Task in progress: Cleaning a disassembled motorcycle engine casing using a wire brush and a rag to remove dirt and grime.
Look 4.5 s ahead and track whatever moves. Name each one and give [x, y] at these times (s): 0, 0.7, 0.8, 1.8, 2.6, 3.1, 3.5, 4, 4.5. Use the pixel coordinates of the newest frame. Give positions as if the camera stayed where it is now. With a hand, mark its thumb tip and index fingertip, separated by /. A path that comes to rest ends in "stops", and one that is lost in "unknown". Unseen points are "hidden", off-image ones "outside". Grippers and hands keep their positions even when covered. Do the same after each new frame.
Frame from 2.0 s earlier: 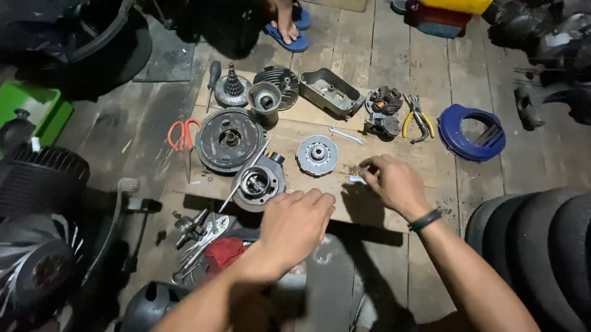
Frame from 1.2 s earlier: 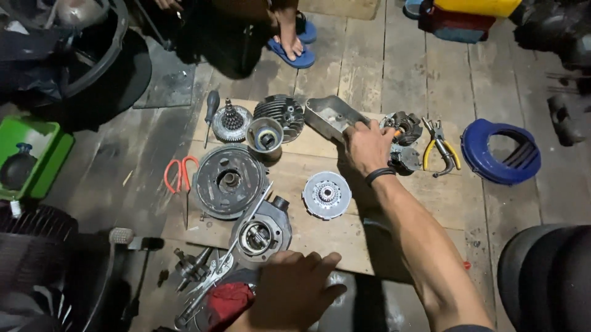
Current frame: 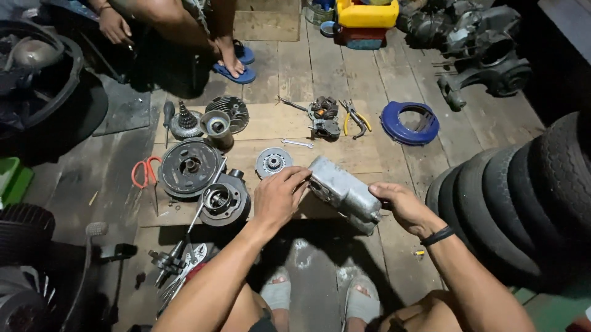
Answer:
grey metal engine casing: [344, 194] [354, 192] [357, 192] [362, 192] [357, 185] [357, 183] [348, 183] [349, 184] [351, 176]
left hand: [306, 184]/[310, 173] [323, 179]/[319, 176] [326, 179]/[322, 177] [336, 182]/[329, 186] [332, 186]/[332, 184] [335, 180]/[335, 184] [329, 180]/[327, 180] [326, 182]/[329, 181] [325, 182]/[329, 182]
right hand: [374, 188]/[365, 192] [383, 184]/[373, 187] [385, 184]/[375, 187] [390, 183]/[380, 187] [383, 173]/[375, 179] [384, 170]/[376, 177] [354, 194]/[361, 168] [362, 194]/[367, 170] [365, 189]/[371, 162]

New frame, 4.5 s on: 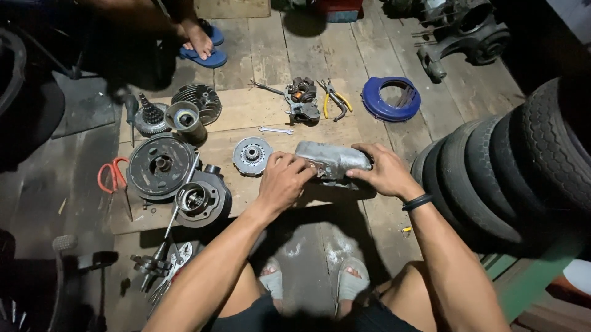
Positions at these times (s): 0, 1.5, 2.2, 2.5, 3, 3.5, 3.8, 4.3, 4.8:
grey metal engine casing: [333, 164] [340, 163] [353, 151] [348, 154] [330, 154] [314, 147] [308, 145] [322, 132] [318, 152]
left hand: [307, 172]/[312, 171] [304, 164]/[304, 159] [307, 176]/[306, 171] [292, 183]/[290, 171] [301, 163]/[297, 154] [284, 162]/[282, 157] [283, 165]/[280, 162] [280, 176]/[280, 172] [293, 155]/[295, 144]
right hand: [349, 175]/[354, 147] [357, 174]/[361, 146] [369, 164]/[377, 142] [362, 165]/[369, 144] [345, 168]/[354, 143] [329, 164]/[337, 135] [324, 161]/[333, 133] [333, 151]/[349, 126] [330, 162]/[339, 141]

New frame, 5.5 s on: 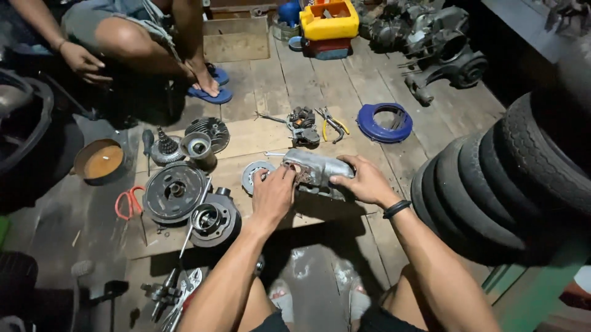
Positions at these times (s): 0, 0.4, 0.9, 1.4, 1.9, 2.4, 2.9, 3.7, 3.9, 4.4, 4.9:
grey metal engine casing: [319, 172] [340, 159] [324, 158] [327, 152] [330, 145] [337, 142] [328, 147] [333, 148] [328, 151] [319, 146] [319, 148]
left hand: [295, 181]/[293, 178] [287, 191]/[291, 188] [309, 169]/[302, 151] [310, 165]/[306, 159] [309, 164]/[304, 162] [289, 190]/[293, 181] [295, 165]/[293, 161] [295, 186]/[295, 186] [289, 164]/[284, 158] [292, 155]/[283, 148] [290, 159]/[287, 154]
right hand: [334, 182]/[340, 159] [352, 170]/[363, 151] [334, 171]/[350, 153] [339, 172]/[353, 148] [338, 158]/[356, 144] [347, 156]/[364, 141] [347, 155]/[352, 146] [356, 158]/[355, 148] [349, 162]/[351, 150] [333, 172]/[354, 145] [334, 174]/[354, 144]

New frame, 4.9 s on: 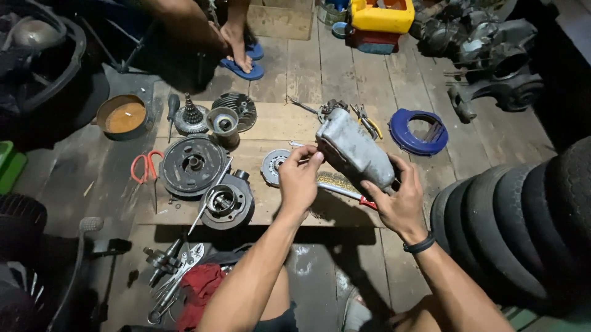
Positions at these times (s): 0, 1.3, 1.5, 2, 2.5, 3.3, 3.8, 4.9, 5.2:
left hand: [321, 157]/[319, 151] [329, 153]/[326, 144] [325, 154]/[320, 148] [321, 157]/[321, 154] [319, 155]/[319, 155] [331, 153]/[329, 149] [337, 169]/[331, 170] [335, 158]/[334, 148] [336, 162]/[334, 157]
right hand: [364, 182]/[393, 154] [367, 176]/[391, 153] [361, 180]/[391, 155] [360, 184]/[388, 157] [355, 184]/[384, 157] [364, 181]/[381, 159] [374, 173]/[388, 158] [368, 178]/[382, 158] [368, 178]/[382, 158]

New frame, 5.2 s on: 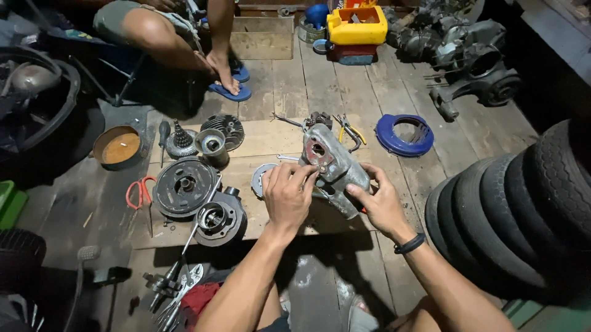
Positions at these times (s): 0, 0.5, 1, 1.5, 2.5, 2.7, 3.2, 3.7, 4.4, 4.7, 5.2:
grey metal engine casing: [334, 168] [335, 167] [337, 169] [327, 179] [321, 200] [321, 201] [316, 201] [312, 198] [327, 179] [332, 183] [318, 202]
left hand: [317, 172]/[315, 168] [318, 170]/[317, 167] [319, 177]/[317, 173] [318, 166]/[306, 158] [339, 187]/[313, 177] [339, 191]/[312, 179] [332, 182]/[309, 177] [315, 174]/[302, 175] [342, 194]/[310, 173] [347, 198]/[312, 175] [325, 184]/[309, 175]
right hand: [351, 185]/[364, 164] [348, 185]/[365, 164] [351, 188]/[368, 166] [353, 195]/[355, 179] [345, 185]/[351, 173] [346, 181]/[352, 178] [339, 171]/[347, 174] [370, 178]/[368, 182] [347, 185]/[354, 188] [354, 182]/[361, 190] [357, 184]/[354, 177]

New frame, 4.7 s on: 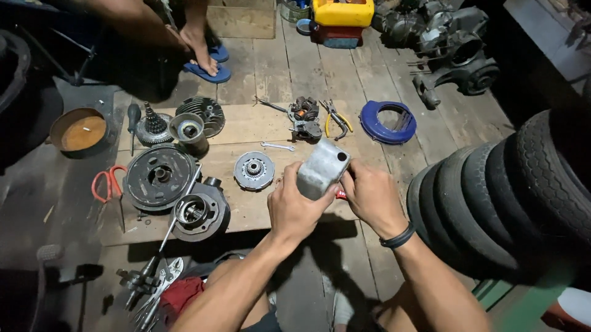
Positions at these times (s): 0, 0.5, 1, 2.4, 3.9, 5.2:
grey metal engine casing: [322, 172] [308, 192] [308, 193] [301, 181] [302, 170] [303, 184]
left hand: [337, 187]/[302, 164] [316, 173]/[297, 164] [301, 166]/[294, 165] [299, 166]/[279, 157] [321, 187]/[285, 166] [306, 165]/[288, 160]
right hand: [344, 171]/[352, 179] [348, 173]/[344, 165] [339, 175]/[332, 168] [329, 179]/[329, 171] [330, 179]/[333, 174] [351, 169]/[347, 176]

